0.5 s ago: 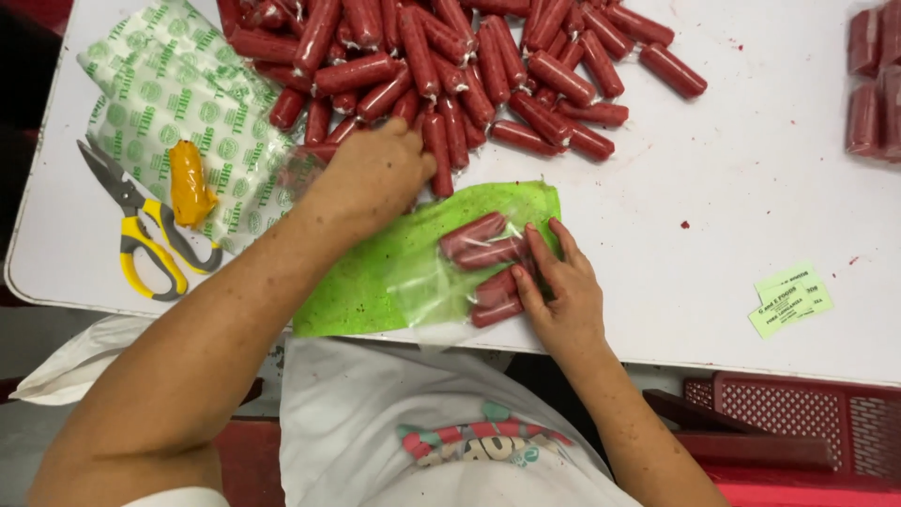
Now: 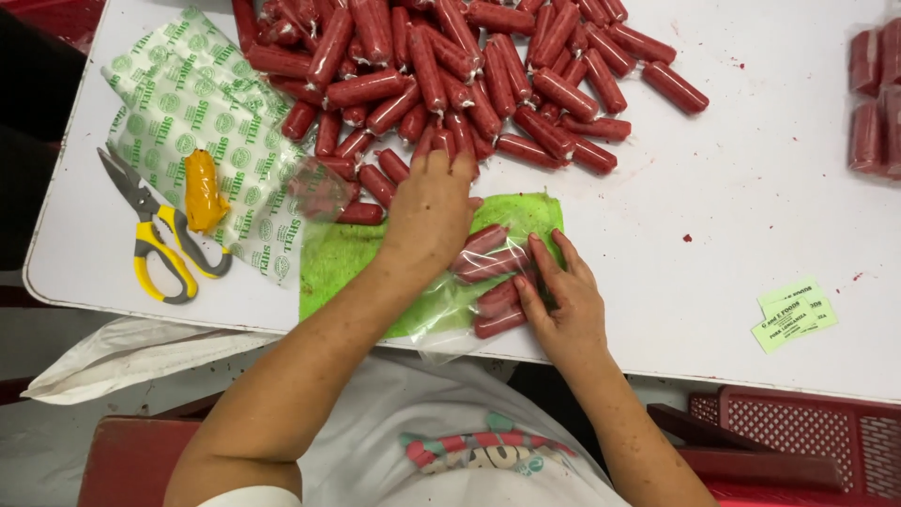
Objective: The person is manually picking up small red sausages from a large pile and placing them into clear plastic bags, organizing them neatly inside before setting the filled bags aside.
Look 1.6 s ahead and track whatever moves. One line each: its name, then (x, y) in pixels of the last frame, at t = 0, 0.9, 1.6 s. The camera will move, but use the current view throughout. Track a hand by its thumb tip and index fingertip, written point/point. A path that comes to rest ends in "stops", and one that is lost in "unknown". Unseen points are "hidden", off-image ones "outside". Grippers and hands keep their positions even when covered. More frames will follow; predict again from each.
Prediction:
small red sausage: hidden (383, 350) (461, 297)
left hand: (474, 201)/(460, 163) (389, 368)/(376, 342) (450, 315)/(444, 318)
right hand: (518, 282)/(533, 238) (523, 282)/(532, 238) (561, 244)/(549, 185)

